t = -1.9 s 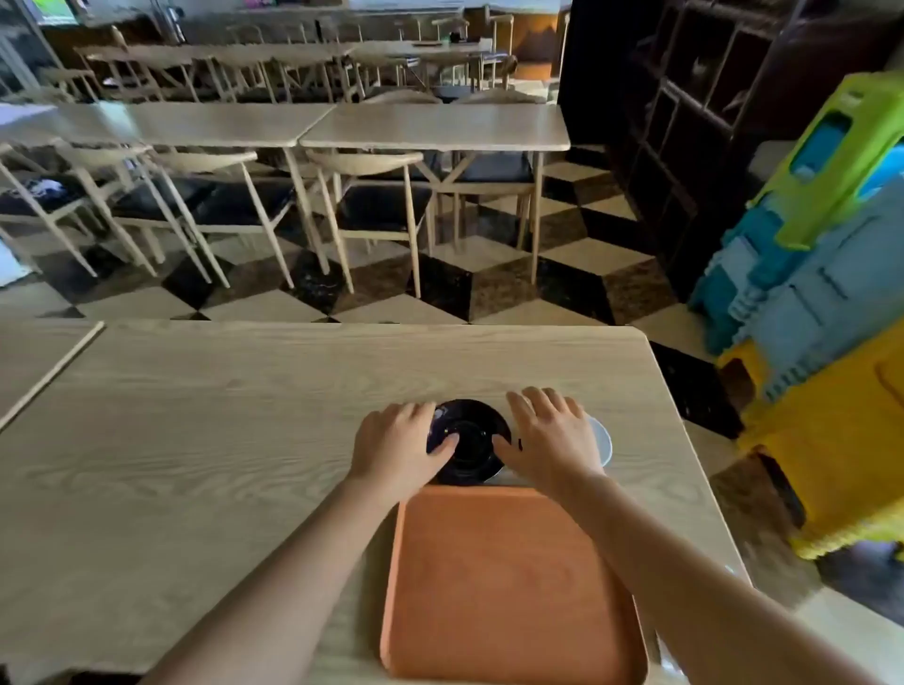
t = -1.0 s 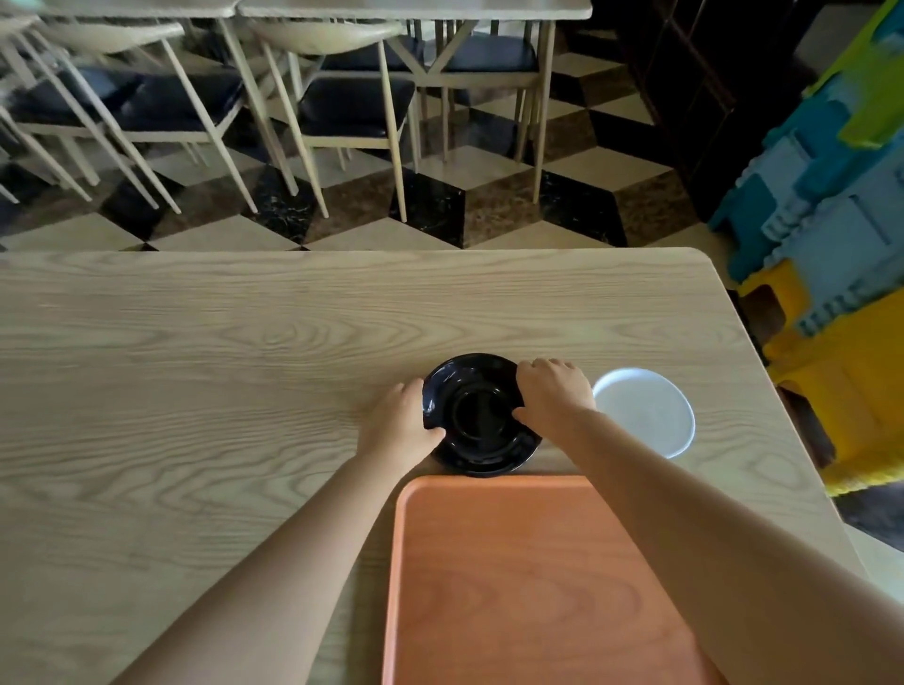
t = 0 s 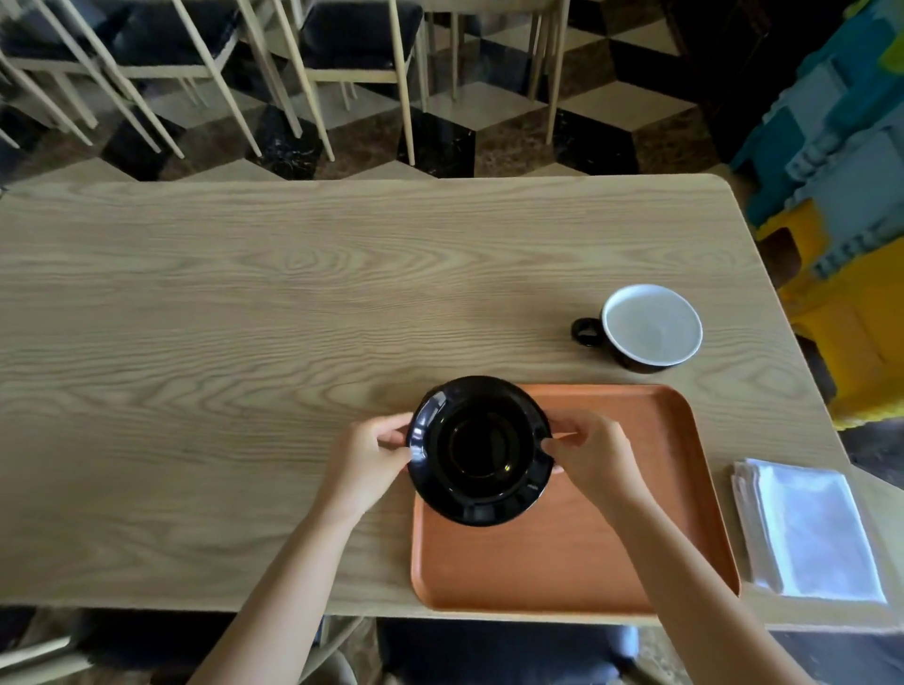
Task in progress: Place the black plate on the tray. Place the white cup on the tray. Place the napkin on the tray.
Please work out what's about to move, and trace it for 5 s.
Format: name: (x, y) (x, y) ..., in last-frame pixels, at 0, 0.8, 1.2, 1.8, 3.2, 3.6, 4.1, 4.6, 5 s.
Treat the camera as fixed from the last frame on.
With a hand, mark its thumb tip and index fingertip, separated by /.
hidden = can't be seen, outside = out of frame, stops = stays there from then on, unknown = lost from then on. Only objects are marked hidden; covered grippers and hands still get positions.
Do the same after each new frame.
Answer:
black cup with white interior: (651, 328) (651, 328) (651, 328) (651, 328) (647, 416) stops
left hand: (414, 453)/(428, 411) (413, 442)/(423, 409) (470, 418)/(466, 394) (612, 367)/(606, 318) (609, 461)/(596, 423) (609, 453)/(596, 416) (630, 470)/(619, 406) (823, 628)/(825, 556) (799, 630)/(804, 553)
right hand: (549, 449)/(525, 423) (548, 442)/(536, 418) (569, 435)/(568, 402) (656, 367)/(663, 336) (646, 462)/(695, 384) (660, 460)/(686, 379) (699, 458)/(724, 391) (810, 560)/(826, 499) (839, 541)/(836, 521)

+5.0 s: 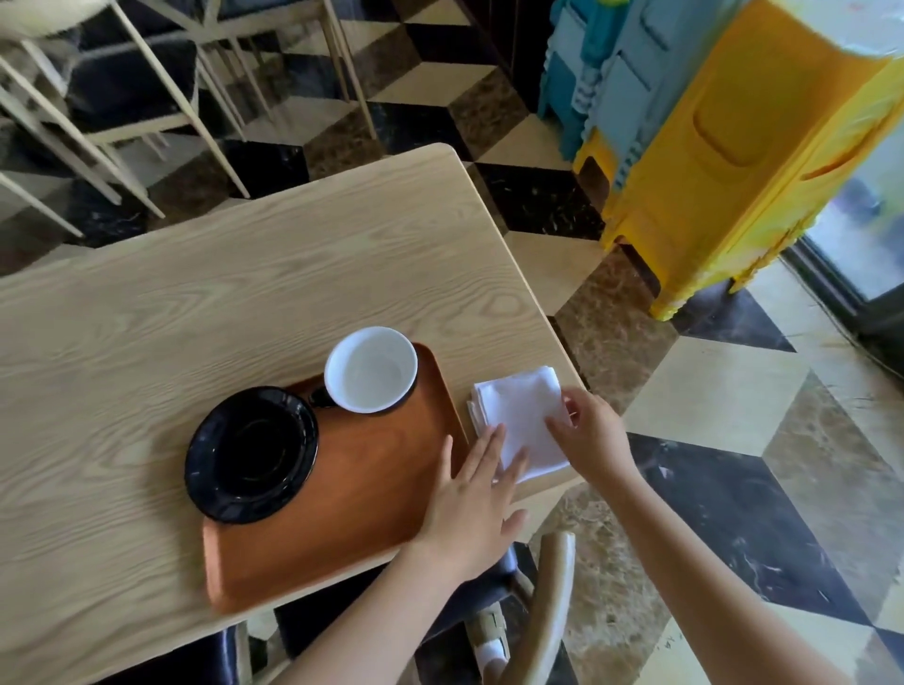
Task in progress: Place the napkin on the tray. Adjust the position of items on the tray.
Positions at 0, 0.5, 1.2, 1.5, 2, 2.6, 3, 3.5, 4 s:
black saucer plate: (251, 453) (251, 453) (251, 453) (251, 453) (251, 453) (254, 454) (263, 474) (270, 488) (262, 491)
folded white napkin: (521, 422) (474, 429) (412, 474) stops
left hand: (526, 499)/(523, 438) (446, 459)/(412, 411) (399, 525)/(394, 471) (400, 534)/(392, 483) (394, 517)/(387, 465) (252, 558)/(240, 507) (257, 602)/(251, 544) (260, 625)/(258, 563) (294, 415)/(278, 389)
right hand: (553, 417)/(553, 402) (508, 415)/(503, 377) (454, 492)/(432, 441) (460, 503)/(442, 460) (457, 498)/(440, 459) (322, 519)/(297, 483) (329, 540)/(305, 503) (337, 557)/(315, 521) (376, 393)/(378, 359)

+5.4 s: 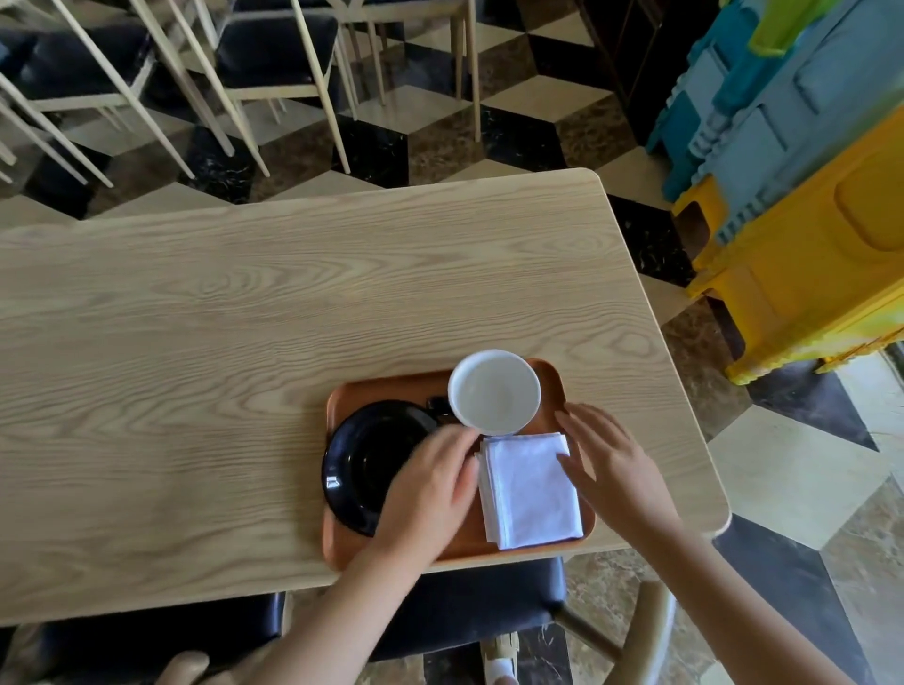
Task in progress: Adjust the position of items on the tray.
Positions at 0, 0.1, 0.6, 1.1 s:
folded white napkin: (531, 490) (531, 490) (522, 490) (506, 493)
left hand: (470, 454)/(472, 425) (512, 522)/(519, 481) (518, 543)/(515, 485) (499, 530)/(500, 474)
right hand: (561, 456)/(561, 415) (563, 493)/(554, 449) (556, 519)/(547, 475) (533, 543)/(533, 488)

